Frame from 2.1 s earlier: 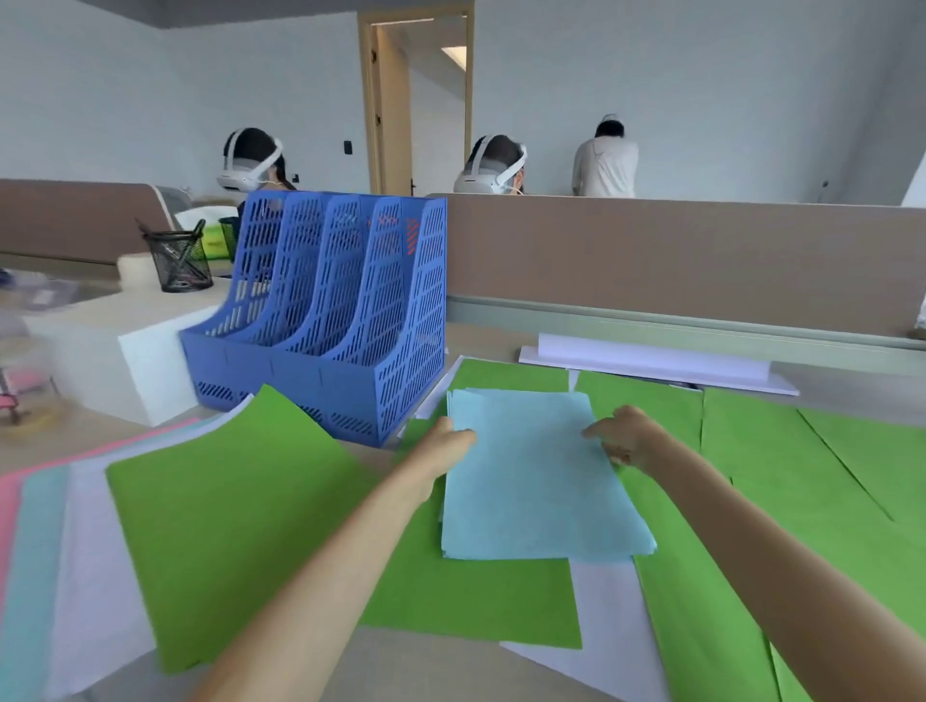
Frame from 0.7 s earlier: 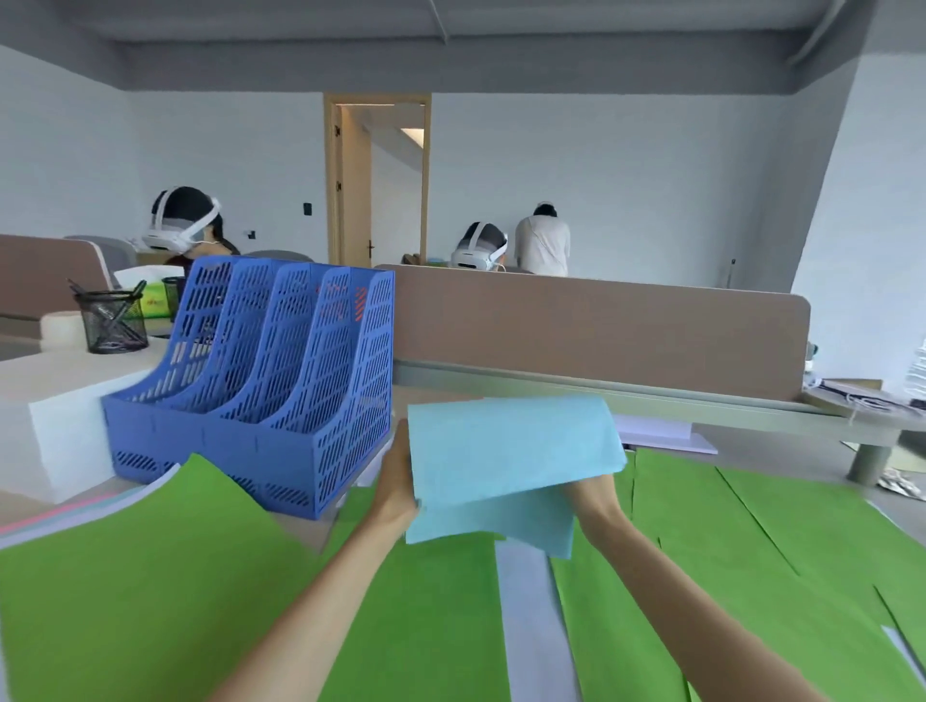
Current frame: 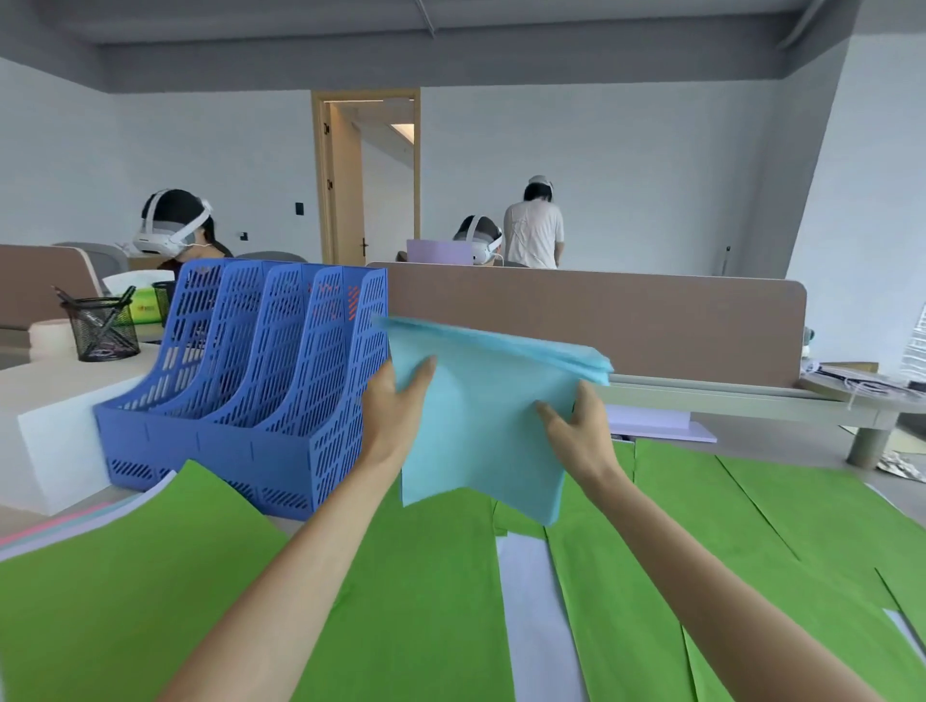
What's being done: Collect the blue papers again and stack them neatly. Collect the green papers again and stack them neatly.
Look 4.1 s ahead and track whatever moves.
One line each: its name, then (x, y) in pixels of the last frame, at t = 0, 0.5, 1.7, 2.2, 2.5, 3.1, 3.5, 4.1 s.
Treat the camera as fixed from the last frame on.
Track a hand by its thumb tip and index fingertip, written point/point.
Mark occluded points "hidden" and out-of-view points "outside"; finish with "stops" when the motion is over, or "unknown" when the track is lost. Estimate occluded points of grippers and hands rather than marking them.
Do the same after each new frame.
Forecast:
stack of blue papers: (488, 417) (490, 462) (29, 526) outside outside outside (17, 656) outside
pile of white papers: outside outside outside outside outside (79, 569) (97, 555) outside
pile of green papers: (137, 586) (137, 586) (137, 586) (137, 586) (36, 676) (228, 608) (258, 593) (184, 614)
left hand: (430, 364)/(429, 361) (420, 397)/(419, 394) outside outside outside outside outside outside
right hand: (541, 403)/(541, 388) (540, 413)/(551, 419) (135, 447)/(123, 449) outside outside (86, 496)/(93, 490) (105, 497)/(105, 485) outside/(21, 598)

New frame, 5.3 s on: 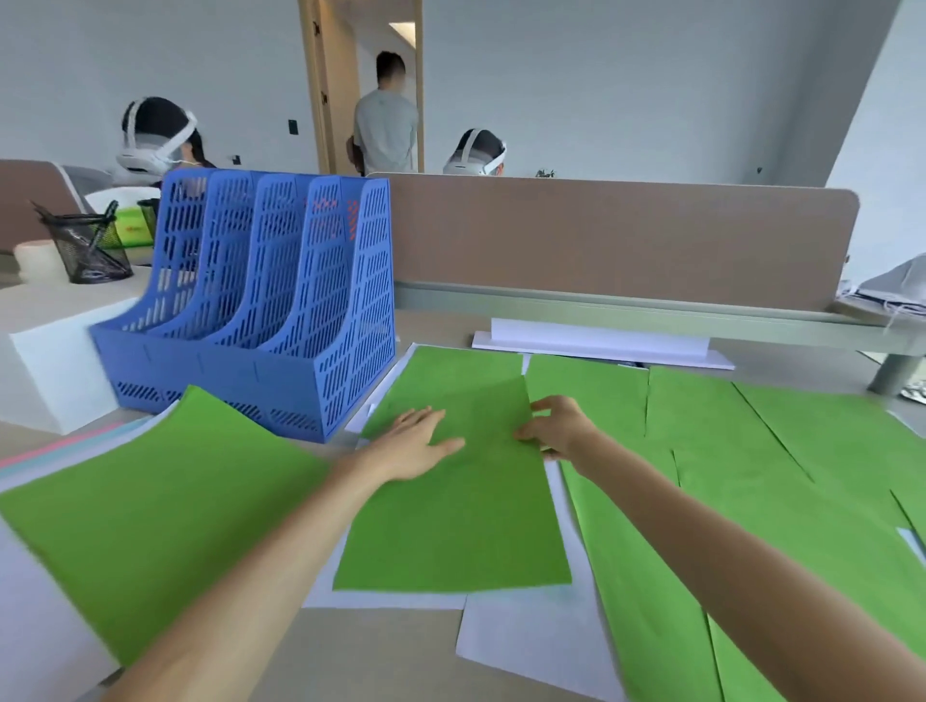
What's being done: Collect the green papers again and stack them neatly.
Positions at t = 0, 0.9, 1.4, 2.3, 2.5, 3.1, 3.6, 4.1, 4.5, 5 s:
stack of green papers: (460, 470) (474, 399) (468, 354) (679, 479) (694, 496) (682, 511) (721, 558) (642, 477) (614, 450) (602, 428)
left hand: (464, 443)/(443, 404) (427, 381)/(396, 366) (441, 306)/(427, 276) (572, 415)/(554, 411) (592, 425)/(574, 416) (607, 473)/(566, 447) (635, 486)/(604, 454) (580, 422)/(555, 405) (553, 406)/(516, 390) (543, 385)/(523, 368)
right hand: (517, 440)/(530, 414) (527, 386)/(539, 363) (513, 338)/(530, 344) (731, 452)/(745, 421) (736, 467)/(770, 449) (716, 468)/(745, 453) (719, 477)/(745, 466) (683, 455)/(710, 435) (657, 425)/(685, 410) (642, 401)/(664, 387)

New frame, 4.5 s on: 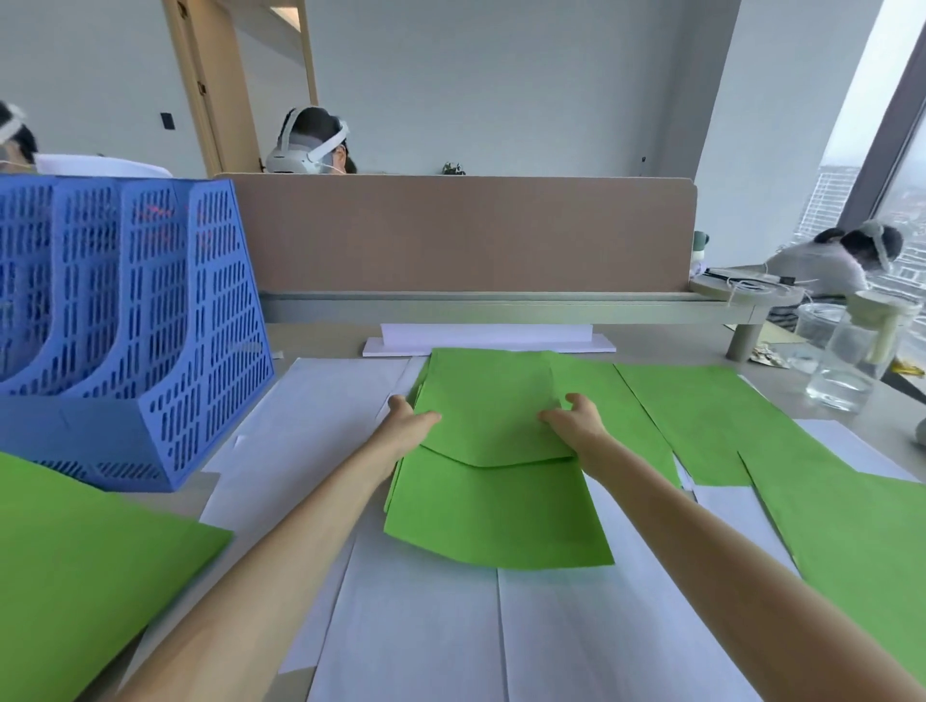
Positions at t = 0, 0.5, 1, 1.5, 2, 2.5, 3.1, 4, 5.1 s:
stack of green papers: (492, 452) (486, 429) (486, 436) (477, 425) stops
bunch of green sheets: (702, 420) (702, 420) (702, 420) (684, 414) (600, 417) (601, 413) (589, 336) (484, 408) (484, 408)
green paper sheet: (854, 543) (854, 543) (854, 543) (854, 543) (854, 543) (854, 543) (854, 543) (854, 543) (655, 457)
left hand: (436, 412)/(401, 399) (428, 390)/(411, 374) (458, 390)/(435, 367) (480, 413)/(478, 382) (562, 412)/(551, 390) (557, 415)/(558, 392) (538, 353)/(535, 354) (696, 443)/(685, 419) (589, 403)/(585, 409)
right hand: (539, 418)/(566, 398) (528, 394)/(549, 377) (602, 399)/(628, 385) (664, 406)/(650, 407) (647, 410)/(670, 396) (631, 396)/(649, 392) (613, 290)/(605, 293) (782, 453)/(793, 435) (692, 415)/(727, 412)

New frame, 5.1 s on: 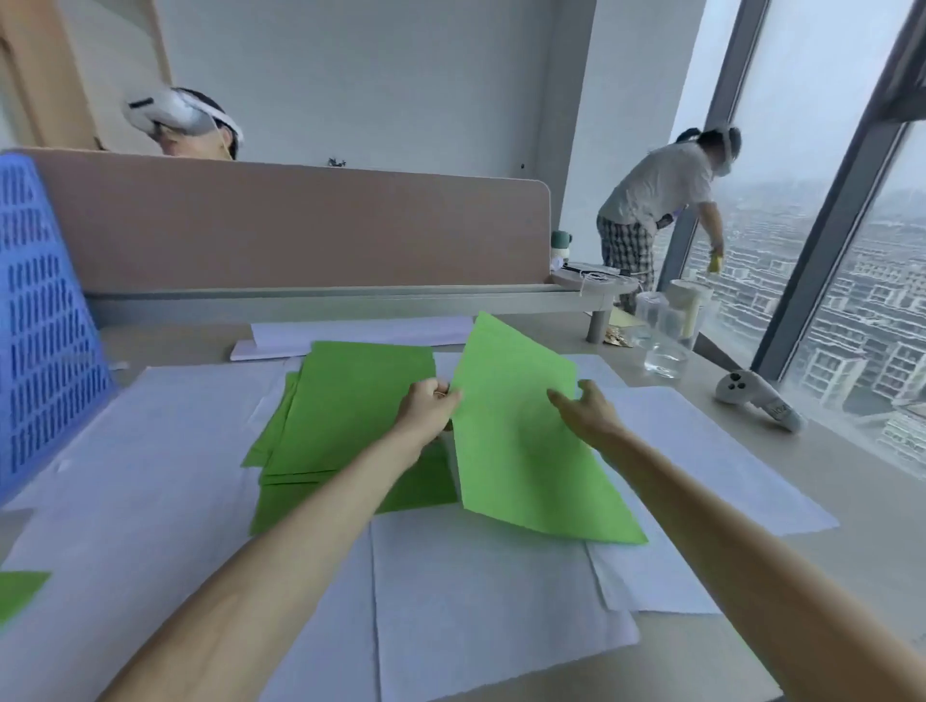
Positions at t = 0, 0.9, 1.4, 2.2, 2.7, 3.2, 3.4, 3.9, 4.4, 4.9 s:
stack of green papers: (354, 420) (333, 440) (340, 446) (378, 444) (334, 254) (331, 317) (332, 266) (333, 323) (333, 333) (328, 318)
green paper sheet: (528, 434) (330, 439) hidden hidden hidden hidden hidden hidden hidden hidden
left hand: (461, 389)/(458, 395) (280, 408)/(273, 390) (273, 408)/(278, 398) (325, 397)/(330, 370) (245, 231)/(209, 212) (275, 325)/(265, 317) (262, 281)/(234, 266) (265, 276)/(222, 251) (245, 236)/(231, 180) (237, 223)/(169, 166)
right hand: (550, 392)/(580, 387) (389, 396)/(410, 391) (388, 397)/(398, 391) (403, 389)/(427, 389) (406, 237)/(422, 221) (383, 331)/(388, 312) (388, 291)/(387, 270) (393, 336)/(396, 317) (396, 343)/(396, 318) (398, 322)/(392, 302)

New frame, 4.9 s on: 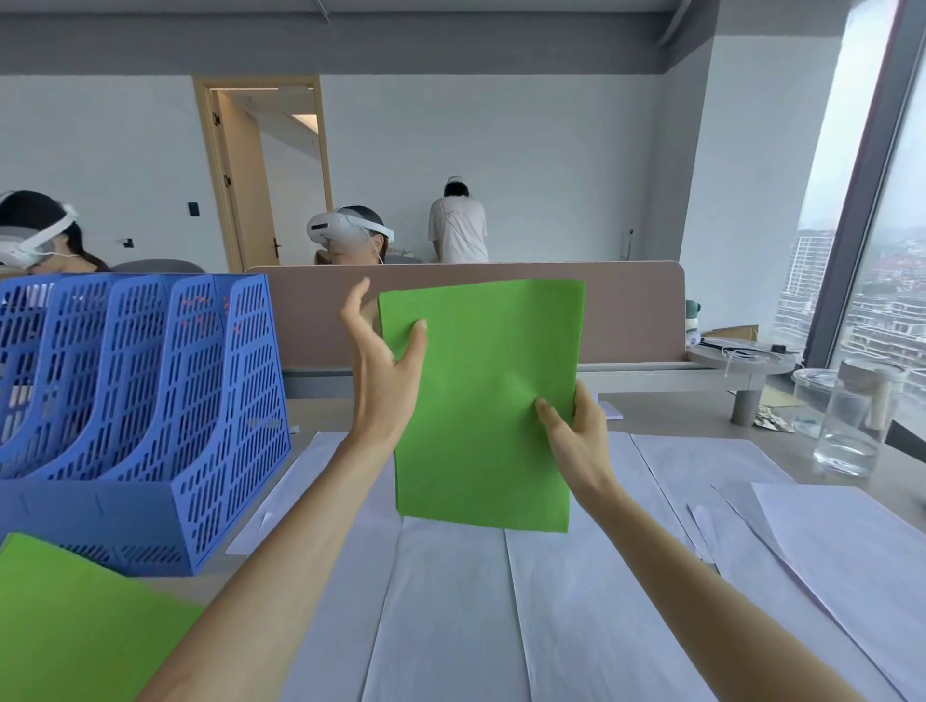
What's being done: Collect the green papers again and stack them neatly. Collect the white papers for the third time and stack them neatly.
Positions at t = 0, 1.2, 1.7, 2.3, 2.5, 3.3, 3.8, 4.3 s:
stack of green papers: (485, 405) (72, 588) (91, 656) (76, 662) (100, 659) outside stops
stack of white papers: (318, 601) (318, 601) (318, 601) (318, 601) (318, 601) (318, 601) (329, 603) (381, 620)
left hand: (420, 326)/(377, 286) outside outside outside outside (346, 556)/(339, 520) (343, 508)/(316, 485) (366, 538)/(344, 504)
right hand: (543, 407)/(538, 388) (91, 532)/(111, 529) (95, 582)/(126, 564) (101, 613)/(123, 581) (123, 585)/(147, 549) (417, 578)/(443, 529) (401, 552)/(421, 505) (433, 505)/(457, 502)

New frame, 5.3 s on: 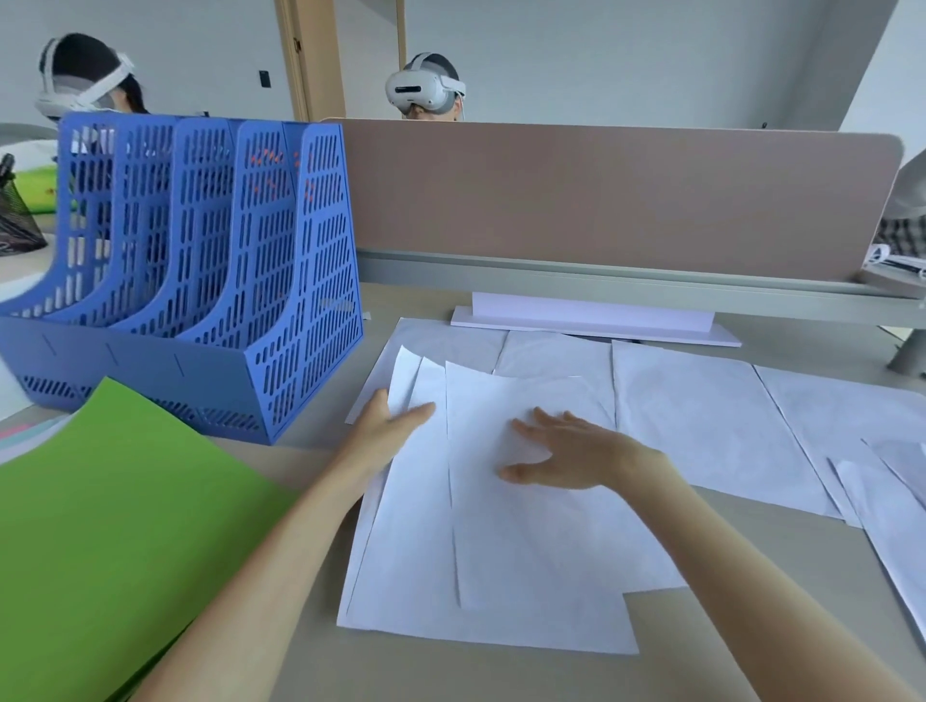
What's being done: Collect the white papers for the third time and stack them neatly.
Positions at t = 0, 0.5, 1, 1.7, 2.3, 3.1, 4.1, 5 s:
stack of white papers: (492, 507) (482, 455) (523, 474) (520, 476) (498, 454) (481, 450) stops
bunch of white sheets: (890, 514) (890, 514) (890, 514) (890, 514) (890, 514) (890, 514) (913, 574) (824, 548)
left hand: (432, 404)/(413, 401) (405, 378)/(403, 353) (400, 403)/(402, 405) (409, 423)/(412, 398) (436, 423)/(412, 389) (715, 483)/(712, 452) (737, 454)/(712, 414) (811, 435)/(806, 404)
right hand: (501, 469)/(513, 414) (523, 388)/(551, 378) (564, 414)/(577, 373) (558, 399)/(573, 407) (548, 395)/(566, 372) (831, 467)/(829, 445) outside outside

